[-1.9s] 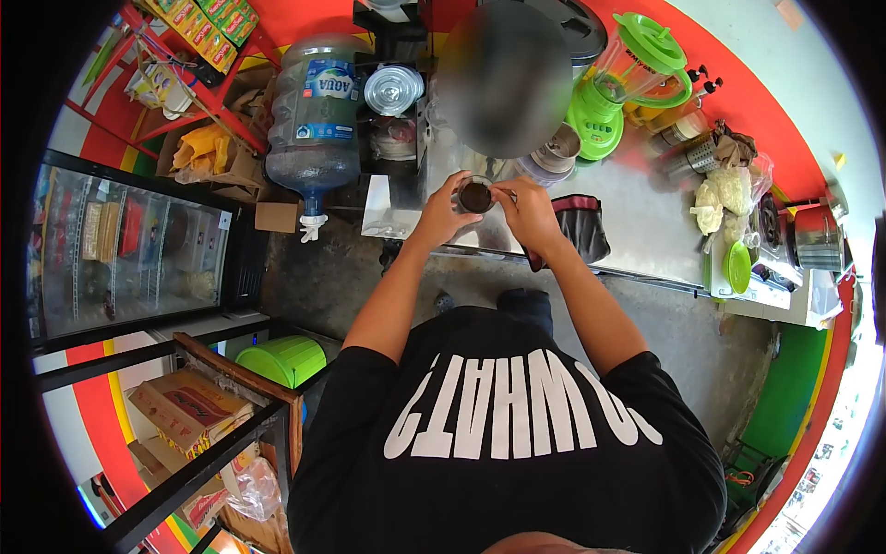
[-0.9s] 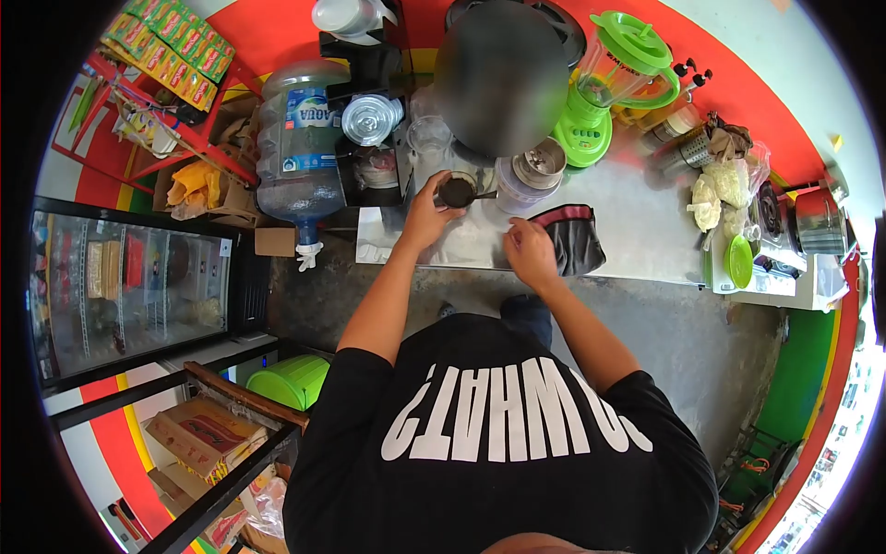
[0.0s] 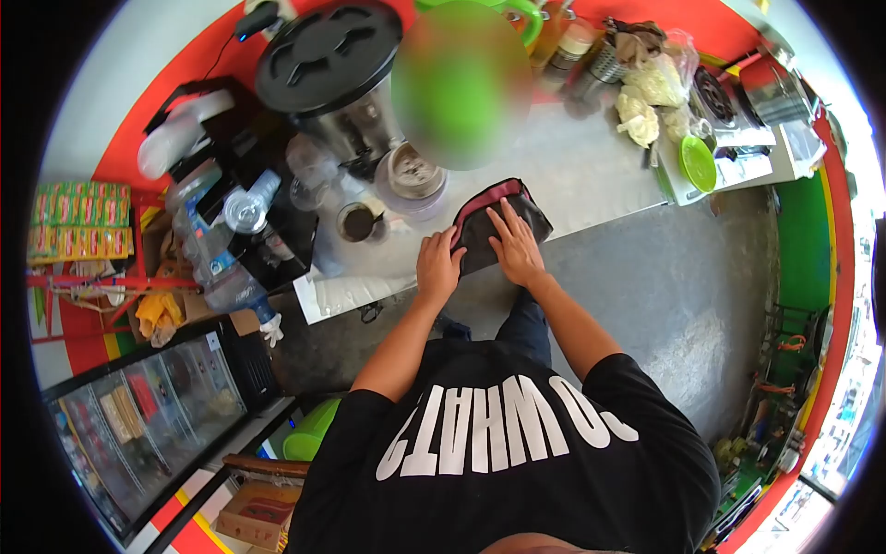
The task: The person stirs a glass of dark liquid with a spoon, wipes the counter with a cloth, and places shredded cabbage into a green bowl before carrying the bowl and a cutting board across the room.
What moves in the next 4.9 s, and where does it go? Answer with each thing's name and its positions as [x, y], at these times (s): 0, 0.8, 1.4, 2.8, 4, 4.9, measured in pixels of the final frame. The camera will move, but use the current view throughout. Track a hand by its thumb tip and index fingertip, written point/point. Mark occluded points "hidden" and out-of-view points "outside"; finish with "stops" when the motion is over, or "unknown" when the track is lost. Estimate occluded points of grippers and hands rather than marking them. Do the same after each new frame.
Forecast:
black and maroon cloth: [498, 223] [617, 185] [627, 175] stops
small clear plastic bag of scraps: [677, 123] [677, 123] [677, 123] [676, 122] [625, 134] [640, 145]
left hand: [466, 251]/[454, 228] [579, 172]/[581, 157] [634, 134]/[623, 100] [667, 149]/[662, 132] [631, 136]/[622, 134] [677, 170]/[677, 156]
right hand: [491, 238]/[489, 209] [639, 196]/[640, 178] [641, 132]/[655, 95] [697, 121]/[691, 116] [714, 147]/[709, 141] [707, 185]/[707, 177]

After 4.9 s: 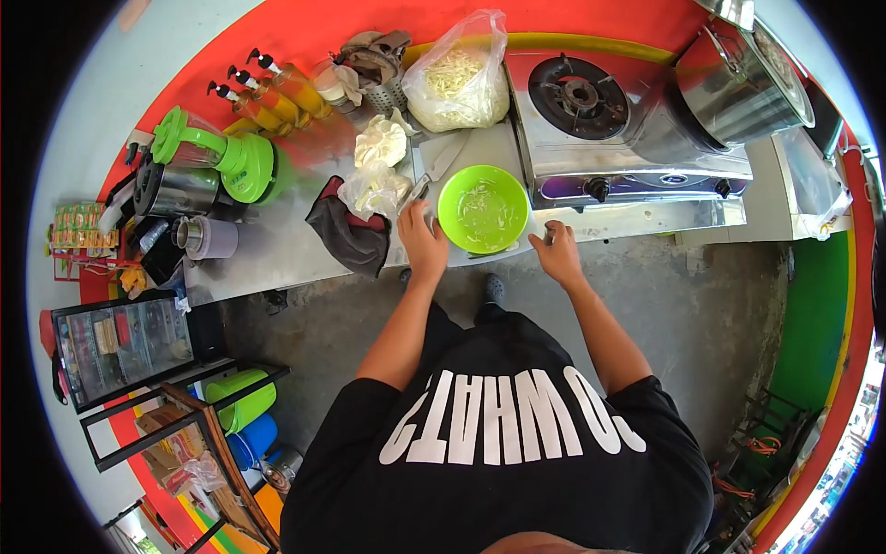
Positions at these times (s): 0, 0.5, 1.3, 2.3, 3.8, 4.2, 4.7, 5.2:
black and maroon cloth: [349, 231] [349, 231] [349, 231] [345, 227] [576, 318] [697, 333] [770, 305] [813, 292]
green bowl: [483, 209] [483, 209] [484, 219] [485, 238] [662, 298] [757, 315] [808, 309] [836, 303]
white cutting board: [473, 201] [475, 198] [477, 208] [476, 228] [649, 279] [754, 306] [810, 296] [833, 289]
kitchen knife: [435, 169] [443, 166] [441, 195] [452, 196] [642, 225] [756, 257] [817, 264] [838, 269]
left hand: [437, 220]/[426, 201] [428, 207]/[422, 179] [433, 236]/[430, 231] [361, 246]/[334, 222] [625, 256]/[617, 256] [733, 284]/[729, 280] [794, 276]/[788, 275] [829, 276]/[822, 277]
right hand: [531, 238]/[550, 225] [519, 243]/[538, 226] [499, 254]/[491, 253] [484, 272]/[480, 260] [641, 338]/[645, 319] [750, 355]/[751, 340] [825, 334]/[817, 321] [843, 315]/[838, 311]

